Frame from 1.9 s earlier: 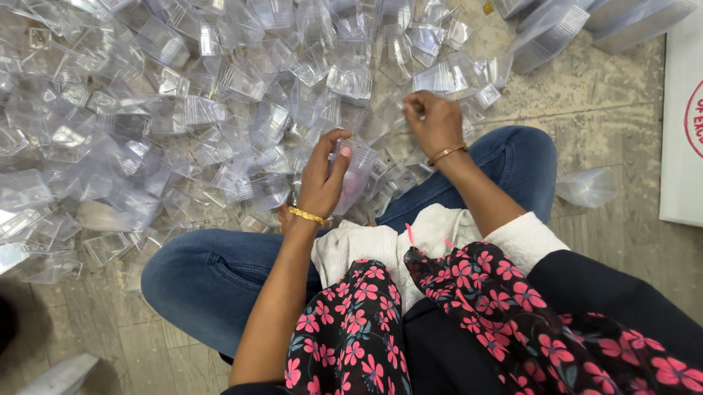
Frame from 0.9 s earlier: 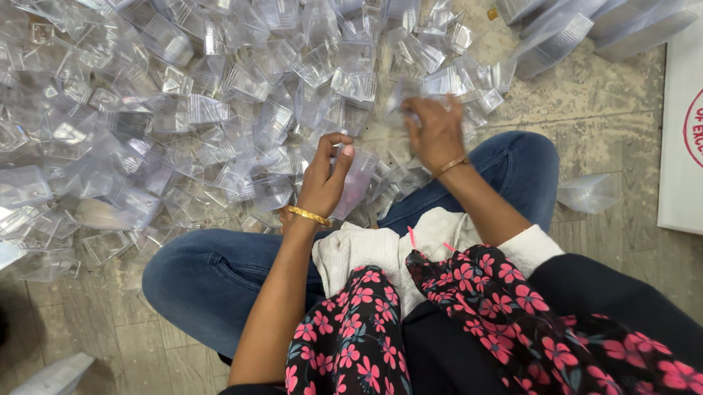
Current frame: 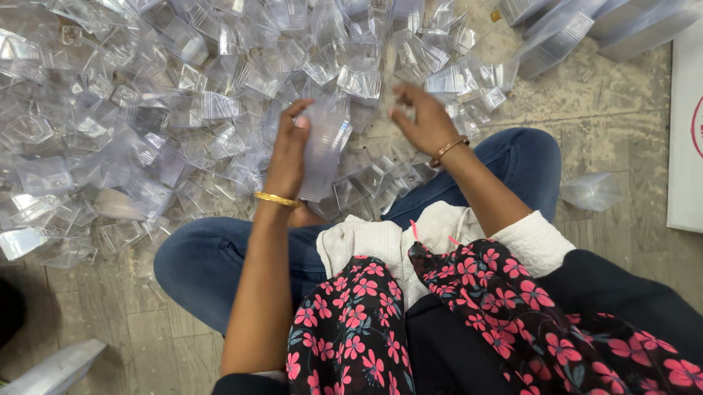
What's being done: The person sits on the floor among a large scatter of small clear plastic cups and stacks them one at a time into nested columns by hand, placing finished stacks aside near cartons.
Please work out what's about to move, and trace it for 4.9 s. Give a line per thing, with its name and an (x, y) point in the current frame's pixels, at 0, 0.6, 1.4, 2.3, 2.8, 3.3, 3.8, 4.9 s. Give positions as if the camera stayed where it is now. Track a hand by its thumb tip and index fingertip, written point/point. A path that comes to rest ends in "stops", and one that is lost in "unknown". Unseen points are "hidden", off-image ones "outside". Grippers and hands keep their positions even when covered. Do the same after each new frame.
stack of clear plastic cups: (324, 148) (260, 153) (305, 157) (552, 75) (527, 14) (512, 21) stops
stack of clear plastic cups: hidden hidden hidden hidden hidden hidden (322, 140) (369, 183)
clear plastic cup: hidden hidden hidden hidden hidden hidden (474, 96) (451, 102)
left hand: (305, 120)/(310, 99) (218, 116)/(237, 109) (295, 128)/(301, 108) (341, 181)/(334, 144) (341, 182)/(338, 153) (350, 174)/(340, 169) (324, 149)/(311, 124) (374, 159)/(378, 144)
right hand: (391, 111)/(395, 90) (366, 125)/(362, 112) (343, 118)/(331, 100) (526, 81)/(559, 77) (482, 19)/(541, 15) (445, 58)/(463, 51) (465, 92)/(480, 72) (379, 158)/(377, 152)

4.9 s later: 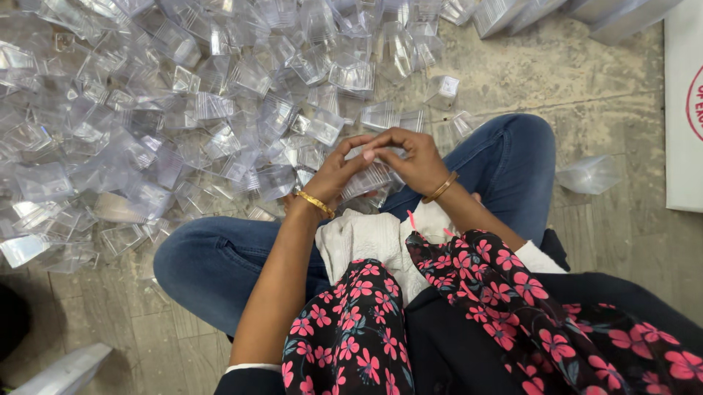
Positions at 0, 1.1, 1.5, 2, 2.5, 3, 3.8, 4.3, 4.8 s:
stack of clear plastic cups: (366, 178) (370, 180) (366, 172) (357, 159) (357, 153) (342, 150) (318, 155) (353, 188) (343, 186)
clear plastic cup: hidden hidden (425, 122) (443, 97) (603, 170) (583, 170) (593, 174) stops
clear plastic cup: hidden (374, 117) (374, 117) (374, 117) (374, 117) (374, 117) (376, 117) (379, 155) (392, 148)
left hand: (370, 154)/(374, 139) (369, 168)/(378, 165) (361, 160)/(363, 151) (353, 148)/(360, 124) (350, 142)/(354, 122) (339, 135)/(344, 118) (307, 135)/(312, 140) (366, 160)/(357, 175) (358, 156)/(349, 159)
right hand: (375, 153)/(373, 147) (397, 154)/(386, 127) (427, 137)/(418, 105) (448, 96)/(445, 63) (596, 157)/(624, 145) (577, 164)/(590, 168) (395, 111)/(374, 105) (397, 138)/(394, 129) (416, 128)/(413, 121)

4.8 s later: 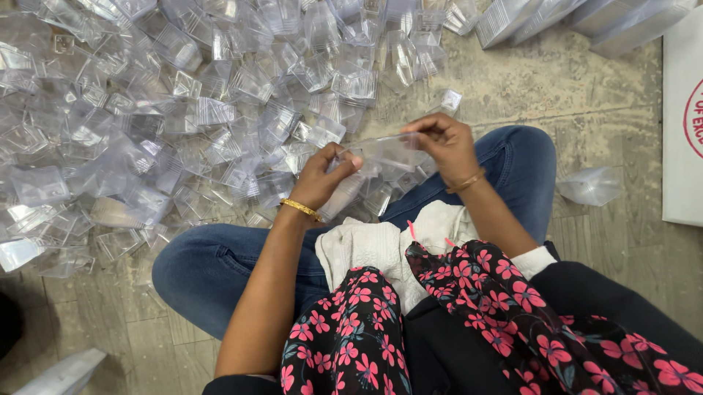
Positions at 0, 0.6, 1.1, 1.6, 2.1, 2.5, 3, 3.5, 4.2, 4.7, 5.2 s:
stack of clear plastic cups: (343, 192) (329, 187) (314, 186) (343, 191) (326, 170) (340, 176) (351, 183) (360, 188) (341, 173) (345, 170) (342, 166)
clear plastic cup: (393, 156) (490, 169) (584, 203) (436, 155) hidden hidden hidden hidden hidden hidden hidden
clear plastic cup: hidden hidden hidden hidden hidden (407, 143) (409, 137) (378, 168) hidden hidden hidden
left hand: (358, 162)/(349, 165) (348, 163)/(346, 145) (325, 152)/(327, 147) (352, 176)/(359, 143) (327, 145)/(329, 117) (346, 154)/(347, 130) (359, 170)/(356, 139) (370, 180)/(374, 146) (345, 156)/(336, 126) (349, 155)/(341, 124) (345, 152)/(338, 119)
right hand: (416, 135)/(414, 128) (500, 170)/(500, 164) (595, 211)/(599, 207) (445, 140)/(445, 134) (387, 177)/(369, 148) (414, 145)/(401, 123) (424, 128)/(420, 123) (393, 158)/(394, 152) (383, 97)/(369, 90) (398, 95)/(398, 91) (440, 106)/(438, 101)

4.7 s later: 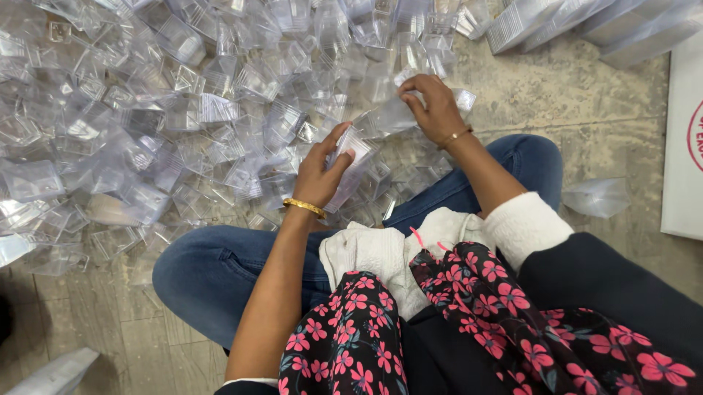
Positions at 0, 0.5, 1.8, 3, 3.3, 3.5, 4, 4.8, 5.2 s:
stack of clear plastic cups: (347, 170) (345, 166) (336, 172) (353, 183) (355, 181) (355, 180) (408, 127) (441, 93) (355, 174)
clear plastic cup: hidden hidden (406, 110) (421, 113) (376, 150) hidden hidden hidden hidden
left hand: (352, 155)/(345, 123) (349, 152)/(342, 118) (326, 132)/(328, 126) (340, 141)/(361, 137) (356, 145)/(364, 127) (347, 140)/(358, 128) (326, 129)/(350, 139) (326, 147)/(345, 150) (332, 142)/(349, 127)
right hand: (404, 96)/(403, 92) (445, 108)/(443, 103) (410, 124)/(407, 115) (421, 107)/(430, 103) (391, 132)/(386, 141) (395, 137)/(382, 135) (431, 140)/(405, 124) (442, 118)/(445, 75) (368, 169)/(366, 109)

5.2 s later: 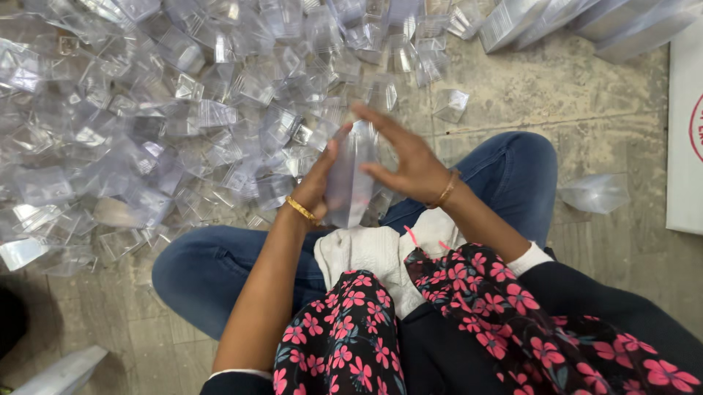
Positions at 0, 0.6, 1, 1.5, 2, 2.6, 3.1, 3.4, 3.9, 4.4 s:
stack of clear plastic cups: (353, 176) (344, 162) (341, 158) (344, 153) (347, 156) (348, 160) (348, 160) (314, 143) (364, 179) (366, 188)
left hand: (330, 145)/(347, 129) (330, 140)/(327, 113) (322, 141)/(313, 112) (345, 165)/(309, 110) (339, 164)/(315, 119) (331, 157)/(315, 123) (327, 156)/(314, 121) (277, 134)/(286, 117) (345, 153)/(364, 133) (357, 154)/(378, 163)
right hand: (364, 169)/(361, 112) (352, 193)/(366, 142) (356, 199)/(371, 148) (363, 184)/(374, 159) (364, 193)/(367, 137) (367, 198)/(359, 143) (366, 200)/(358, 141) (400, 187)/(402, 135) (396, 157)/(393, 134) (406, 162)/(396, 158)

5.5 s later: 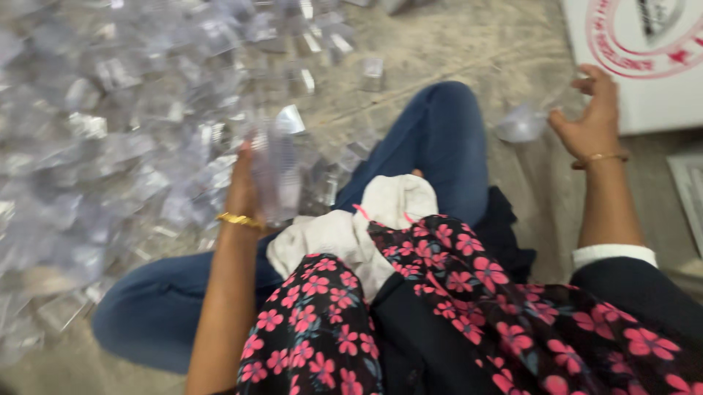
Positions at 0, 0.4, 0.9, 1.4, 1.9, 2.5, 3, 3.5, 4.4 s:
stack of clear plastic cups: (275, 173) (251, 174) (274, 180) (287, 178) (291, 180) (277, 174) (283, 182) (300, 192) (250, 176)
clear plastic cup: (371, 75) (371, 75) (369, 72) (382, 94) (325, 127) (548, 93) (522, 124) stops
left hand: (243, 145)/(258, 133) (222, 152)/(254, 143) (234, 149)/(260, 133) (245, 144)/(275, 129) (242, 147)/(282, 124) (224, 146)/(266, 117) (238, 154)/(276, 127) (258, 157)/(296, 140) (204, 147)/(230, 129)
right hand: (555, 110)/(584, 70) (533, 123)/(555, 97) (377, 86)/(373, 60) (388, 95)/(388, 71) (349, 135)/(339, 110) (536, 103)/(552, 82) (527, 112)/(535, 100) (349, 150)/(340, 129) (554, 98)/(559, 90)

